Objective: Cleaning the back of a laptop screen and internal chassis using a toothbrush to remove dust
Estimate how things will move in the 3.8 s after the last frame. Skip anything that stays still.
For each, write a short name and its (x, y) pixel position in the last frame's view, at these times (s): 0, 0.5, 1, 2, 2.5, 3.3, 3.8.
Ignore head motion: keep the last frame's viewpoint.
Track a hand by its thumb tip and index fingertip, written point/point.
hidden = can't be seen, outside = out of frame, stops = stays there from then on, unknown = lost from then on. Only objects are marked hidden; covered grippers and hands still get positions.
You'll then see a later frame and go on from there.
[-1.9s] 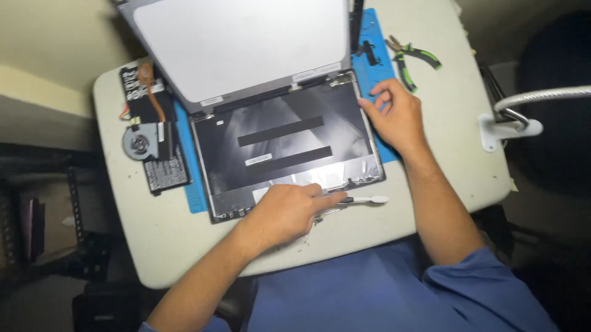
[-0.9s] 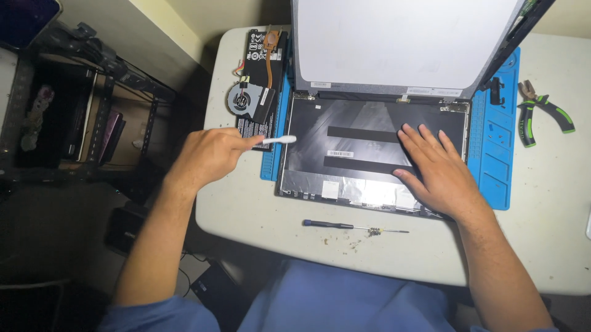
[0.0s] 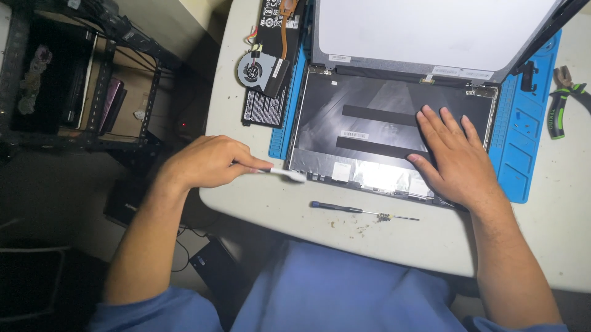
white toothbrush: (276, 171) (268, 166) (306, 175) (260, 157) (272, 147) (285, 155) (297, 95)
left hand: (253, 166)/(272, 169) (243, 164)/(262, 161) (264, 169)/(301, 172) (228, 158)/(253, 152) (249, 152)/(266, 143) (269, 202)/(277, 162) (284, 142)/(289, 103)

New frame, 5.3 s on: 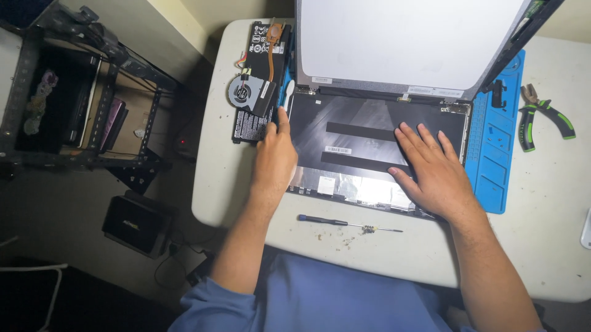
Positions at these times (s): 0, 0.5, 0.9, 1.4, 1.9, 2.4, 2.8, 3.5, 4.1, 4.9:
white toothbrush: (286, 102) (265, 180) (269, 197) (286, 186) (399, 207) (435, 211) (449, 126) (453, 118) (452, 116) (449, 155)
left hand: (281, 145)/(281, 113) (241, 212)/(257, 185) (236, 208)/(261, 194) (246, 187)/(274, 188) (362, 201)/(387, 204) (398, 198)/(421, 205) (413, 131)/(437, 126) (419, 119)/(439, 116) (416, 121)/(440, 116) (411, 154)/(434, 154)
right hand: (390, 172)/(397, 135) (395, 170)/(398, 131) (404, 165)/(397, 134) (424, 160)/(425, 141) (445, 156)/(470, 125) (460, 153)/(473, 131) (492, 138)/(494, 124) (504, 132)/(500, 165) (521, 131)/(511, 120) (544, 132)/(531, 138)

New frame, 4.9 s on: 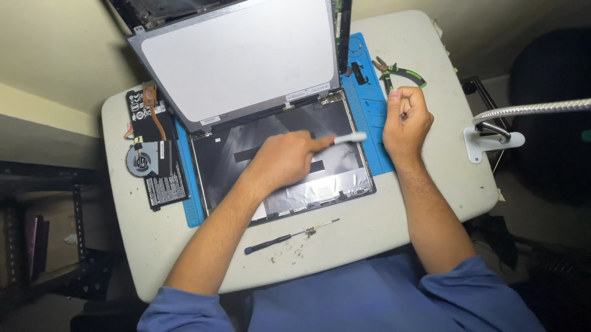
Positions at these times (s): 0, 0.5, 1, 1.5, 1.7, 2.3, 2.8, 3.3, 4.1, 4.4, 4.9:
white toothbrush: (339, 139) (353, 186) (344, 178) (336, 160) (338, 182) (301, 148) (291, 36) (301, 66) (243, 127) (292, 113) (333, 125)
left hand: (308, 152)/(329, 143) (312, 187)/(350, 185) (307, 187)/(345, 179) (302, 176)/(328, 162) (307, 188)/(329, 185) (274, 172)/(295, 158) (254, 57)/(281, 36) (273, 82)/(295, 65) (214, 142)/(237, 131) (266, 125)/(286, 115) (307, 135)/(323, 127)
right hand: (398, 90)/(393, 99) (400, 94)/(396, 101) (393, 105)/(386, 98) (380, 102)/(379, 101) (362, 112)/(362, 107) (349, 124)/(350, 112) (343, 127)/(347, 110) (343, 126)/(349, 110) (351, 123)/(349, 109) (354, 123)/(350, 109) (379, 100)/(373, 106)

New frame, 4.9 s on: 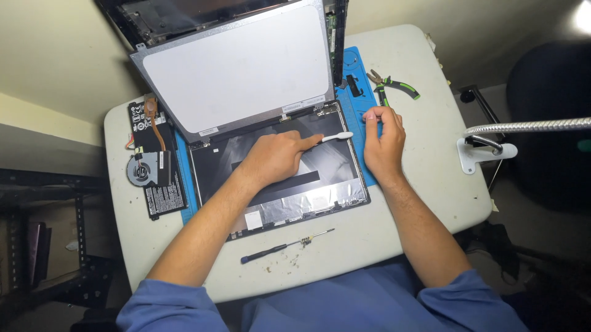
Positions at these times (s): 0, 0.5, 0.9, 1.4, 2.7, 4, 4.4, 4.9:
white toothbrush: (327, 138) (325, 119) (330, 136) (320, 112) (319, 115) (334, 142) (340, 158) (345, 188)
left hand: (301, 147)/(318, 140) (303, 135)/(318, 122) (306, 147)/(322, 138) (299, 131)/(313, 115) (304, 133)/(312, 116) (311, 163)/(326, 148) (313, 176)/(331, 163) (316, 203)/(337, 194)
right hand: (372, 114)/(366, 120) (387, 112)/(383, 114) (397, 111)/(388, 118) (401, 107)/(387, 123) (379, 127)/(376, 118) (385, 121)/(383, 113) stops

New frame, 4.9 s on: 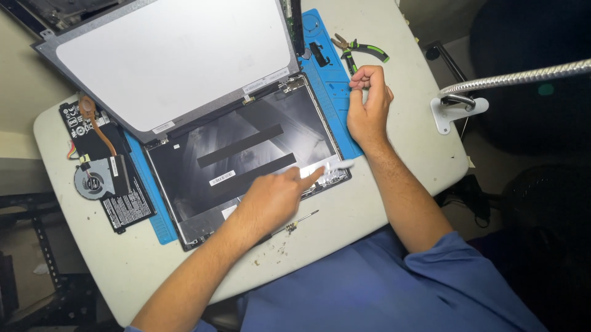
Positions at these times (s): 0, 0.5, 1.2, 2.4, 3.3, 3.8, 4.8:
white toothbrush: (326, 167) (338, 192) (310, 166) (275, 179) (261, 213) (156, 263) (171, 246)
left hand: (297, 188)/(318, 175) (295, 207)/(331, 190) (269, 196)/(303, 167) (250, 206)/(271, 188) (227, 235)/(253, 217) (111, 299)/(142, 264) (139, 272)/(158, 248)
right hand: (360, 89)/(356, 81) (360, 89)/(354, 80) (358, 89)/(350, 81) (326, 106)/(318, 100) (322, 108)/(314, 109) (325, 112)/(314, 112) (292, 144)/(294, 126)

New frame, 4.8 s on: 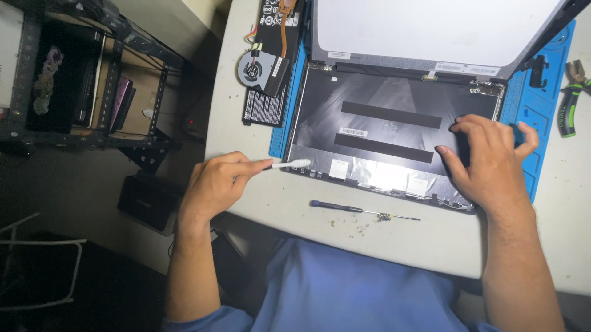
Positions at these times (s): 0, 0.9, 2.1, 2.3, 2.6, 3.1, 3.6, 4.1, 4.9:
white toothbrush: (280, 165) (292, 100) (303, 75) (298, 92) (303, 75) (282, 148) (316, 86) (373, 101) (397, 92)
left hand: (246, 169)/(270, 160) (271, 126)/(282, 103) (289, 117)/(294, 83) (283, 133)/(290, 99) (289, 117)/(295, 82) (260, 181)/(274, 153) (293, 115)/(309, 93) (343, 122)/(366, 107) (362, 105)/(391, 93)
right hand: (442, 148)/(456, 133) (451, 144)/(452, 115) stops

